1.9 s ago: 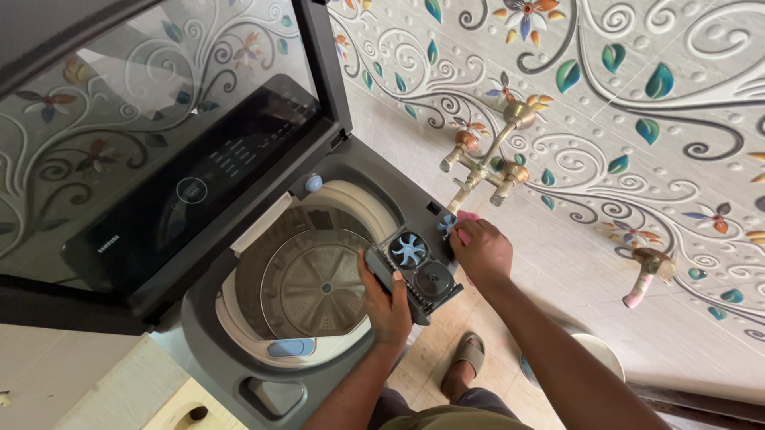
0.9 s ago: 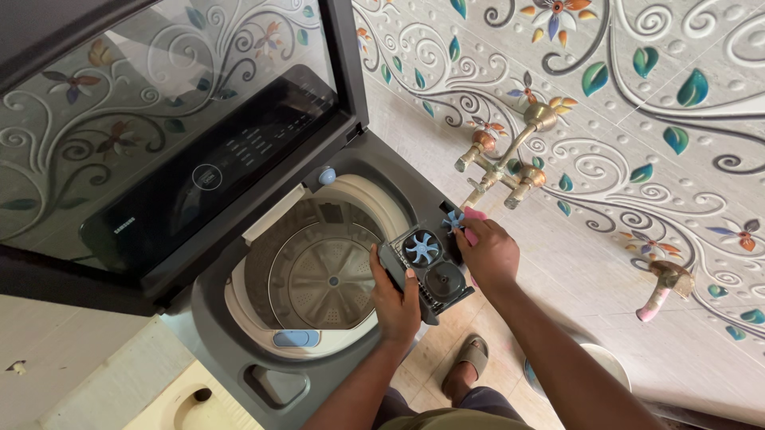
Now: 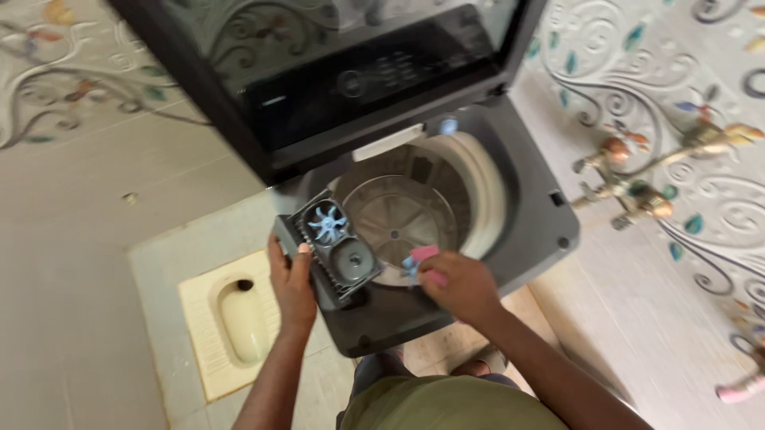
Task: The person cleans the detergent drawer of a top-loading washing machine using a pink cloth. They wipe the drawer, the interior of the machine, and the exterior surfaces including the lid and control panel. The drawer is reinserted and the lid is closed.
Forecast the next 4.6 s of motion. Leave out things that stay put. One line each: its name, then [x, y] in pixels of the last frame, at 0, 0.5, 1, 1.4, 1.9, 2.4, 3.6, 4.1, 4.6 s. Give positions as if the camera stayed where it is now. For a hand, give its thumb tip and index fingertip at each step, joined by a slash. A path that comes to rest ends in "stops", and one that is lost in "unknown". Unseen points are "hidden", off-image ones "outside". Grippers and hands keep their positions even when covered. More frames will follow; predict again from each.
grey detergent drawer: [332, 246] [280, 323] [313, 349] [297, 382] [304, 395] [340, 345] [502, 239] [669, 219] [726, 245]
pink cloth: [429, 263] [346, 276] [317, 290] [350, 267] [364, 273] [336, 282] [535, 222] [610, 267] outside
blue plastic impeller: [411, 265] [333, 300] [329, 303] [326, 304] [326, 304] [326, 304] [326, 304] [326, 304] hidden
blue plastic impeller: [326, 222] [260, 305] [288, 327] [318, 285] [314, 295] [314, 295] [314, 295] [314, 295] hidden
left hand: [303, 246]/[283, 223] [255, 327]/[218, 307] [299, 340]/[241, 326] [275, 383]/[219, 386] [279, 399]/[227, 404] [329, 334]/[273, 304] [507, 248]/[482, 167] [637, 275]/[666, 183] [724, 261]/[715, 163]
right hand: [423, 279]/[423, 269] [336, 285]/[330, 274] [313, 318]/[318, 306] [331, 272]/[336, 262] [324, 257]/[325, 251] [350, 319]/[339, 299] [523, 253]/[518, 242] [643, 227]/[630, 229] outside

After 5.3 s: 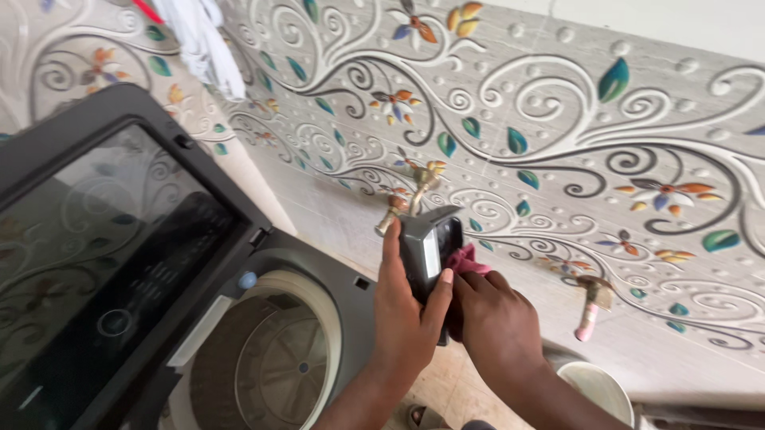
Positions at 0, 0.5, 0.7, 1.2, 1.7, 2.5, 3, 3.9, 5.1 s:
grey detergent drawer: [432, 257] [504, 264] [489, 268] [507, 277] [469, 275] [484, 305] [421, 286] [441, 304] [406, 315]
pink cloth: [466, 263] hidden hidden hidden [482, 275] [495, 315] [505, 345] [458, 388] [439, 324]
left hand: [446, 274]/[389, 221] [505, 314]/[501, 258] [499, 306]/[475, 242] [499, 327]/[514, 270] [479, 316]/[453, 259] [489, 360]/[516, 352] [423, 305]/[369, 253] [447, 357]/[399, 316] [416, 341]/[371, 274]
right hand: [454, 313]/[457, 293] [502, 292]/[485, 279] [469, 317]/[471, 300] [484, 301]/[473, 292] [457, 309]/[468, 301] [459, 357]/[454, 332] [529, 316]/[477, 334] [433, 344]/[441, 312] [428, 322]/[449, 321]

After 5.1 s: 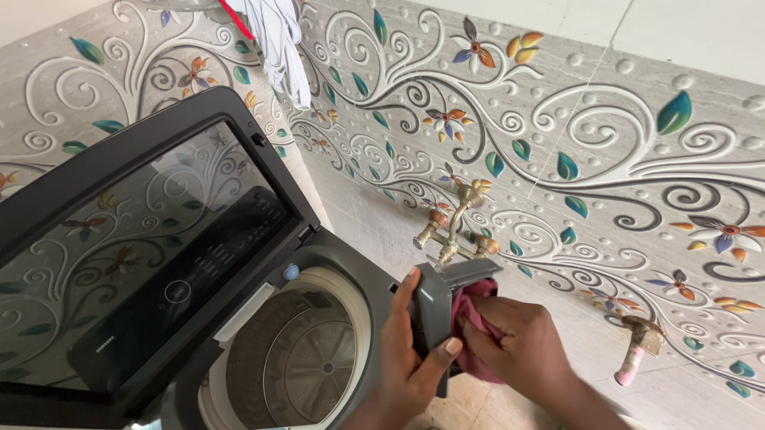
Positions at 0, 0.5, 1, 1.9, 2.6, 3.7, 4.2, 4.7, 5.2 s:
grey detergent drawer: [447, 313] [450, 313] [439, 313] [426, 300] [394, 297] [365, 296] [368, 302] [406, 327] [426, 337]
pink cloth: [476, 328] [482, 299] [472, 362] [443, 335] [454, 314] [405, 338] [440, 331] [469, 307] [458, 306]
left hand: [455, 338]/[417, 272] [464, 332]/[423, 265] [446, 332]/[411, 266] [424, 311]/[398, 252] [383, 294]/[355, 244] [354, 293]/[327, 262] [336, 287]/[310, 264] [388, 313]/[360, 274] [433, 337]/[397, 282]
right hand: [466, 325]/[486, 327] [481, 321]/[490, 303] [471, 344]/[471, 326] [445, 349]/[430, 306] [458, 310]/[466, 260] [406, 384]/[384, 342] [467, 367]/[429, 324] [480, 339]/[470, 302] [441, 337]/[438, 305]

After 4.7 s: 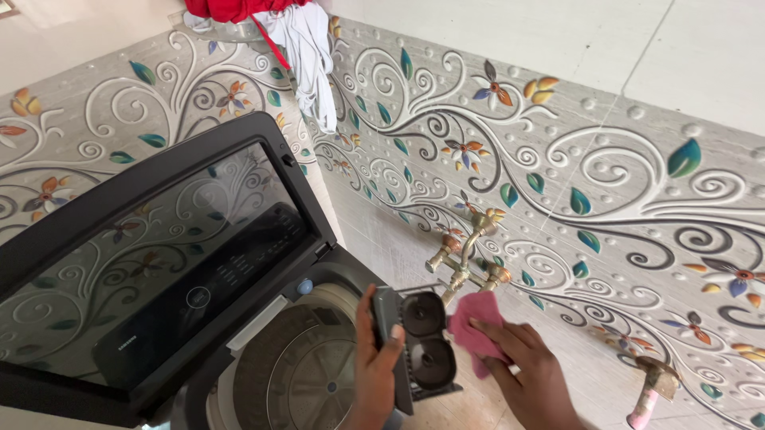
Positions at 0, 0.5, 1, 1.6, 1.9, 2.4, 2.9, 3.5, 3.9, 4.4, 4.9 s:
grey detergent drawer: [416, 343] [437, 353] [437, 347] [442, 352] [436, 355] [430, 366] [432, 357] [432, 361] [438, 359] [393, 315] [411, 339]
pink cloth: [478, 327] [468, 325] [481, 324] [470, 365] [474, 371] [485, 334] [476, 351] [479, 361] [480, 357] [471, 366] [436, 318]
left hand: [400, 327]/[374, 288] [444, 353]/[411, 297] [445, 361]/[412, 299] [447, 361]/[418, 296] [439, 353]/[411, 292] [403, 349]/[405, 298] [401, 346]/[407, 308] [406, 341]/[426, 309] [412, 340]/[434, 307] [367, 309]/[367, 280] [392, 307]/[380, 284]
right hand: [488, 361]/[480, 323] [450, 355]/[449, 323] [468, 345]/[475, 327] [460, 367]/[456, 343] [468, 372]/[466, 352] [501, 338]/[477, 323] [490, 341]/[457, 330] [503, 325]/[440, 340] [494, 326]/[451, 329] [493, 350]/[485, 337] [453, 364]/[446, 332]

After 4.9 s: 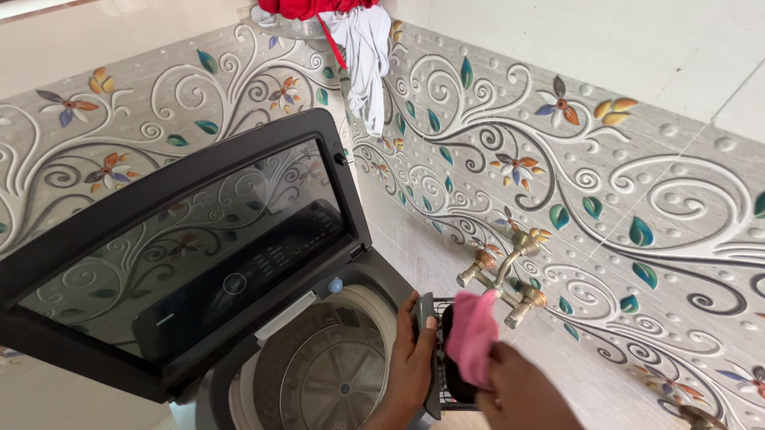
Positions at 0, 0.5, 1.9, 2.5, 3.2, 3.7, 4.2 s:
grey detergent drawer: [447, 356] [429, 356] [419, 361] [413, 359] [395, 345] [373, 333] [391, 327]
pink cloth: [472, 337] [449, 344] [452, 349] [446, 368] [427, 339] [405, 375] [429, 371]
left hand: [431, 320]/[418, 295] [438, 343]/[398, 300] [437, 392]/[394, 332] [423, 382]/[384, 328] [411, 368]/[368, 318] [383, 338]/[336, 304] [412, 342]/[362, 304]
right hand: [487, 388]/[482, 353] [453, 363]/[457, 338] [436, 385]/[433, 363] [446, 363]/[449, 354] [427, 349]/[422, 335] [411, 378]/[397, 350] [421, 334]/[418, 344]

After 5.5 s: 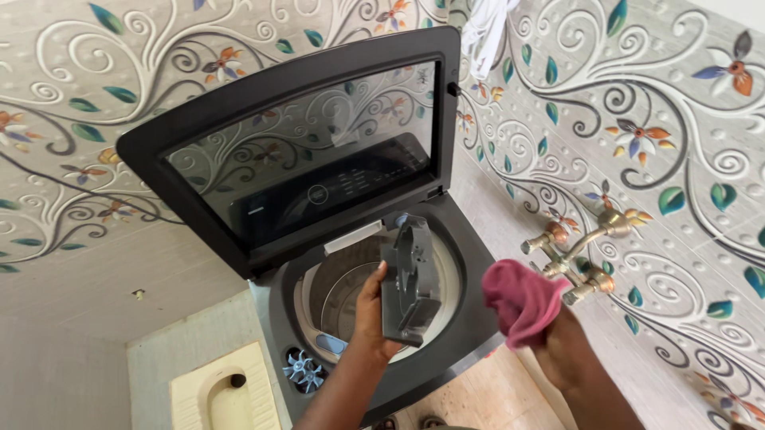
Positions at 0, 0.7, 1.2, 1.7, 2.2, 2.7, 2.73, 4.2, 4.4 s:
grey detergent drawer: [409, 282] [429, 307] [387, 322] [388, 323] [390, 321] [385, 330] [386, 328] [355, 304] [354, 302]
pink cloth: [522, 301] [476, 309] [431, 262] [371, 239] [353, 249] [359, 250] [358, 249] [364, 243] [356, 244]
left hand: [383, 261]/[413, 263] [396, 292]/[397, 281] [370, 299]/[349, 297] [369, 302]/[349, 304] [379, 302]/[354, 300] [373, 303]/[348, 303] [374, 303]/[348, 302] [357, 294]/[325, 298] [358, 294]/[324, 298]
right hand: [543, 296]/[523, 280] [477, 308]/[462, 299] [430, 274]/[432, 254] [368, 258]/[363, 234] [361, 253]/[349, 233] [366, 251]/[357, 229] [364, 252]/[357, 229] [374, 249]/[364, 227] [350, 263]/[347, 234]

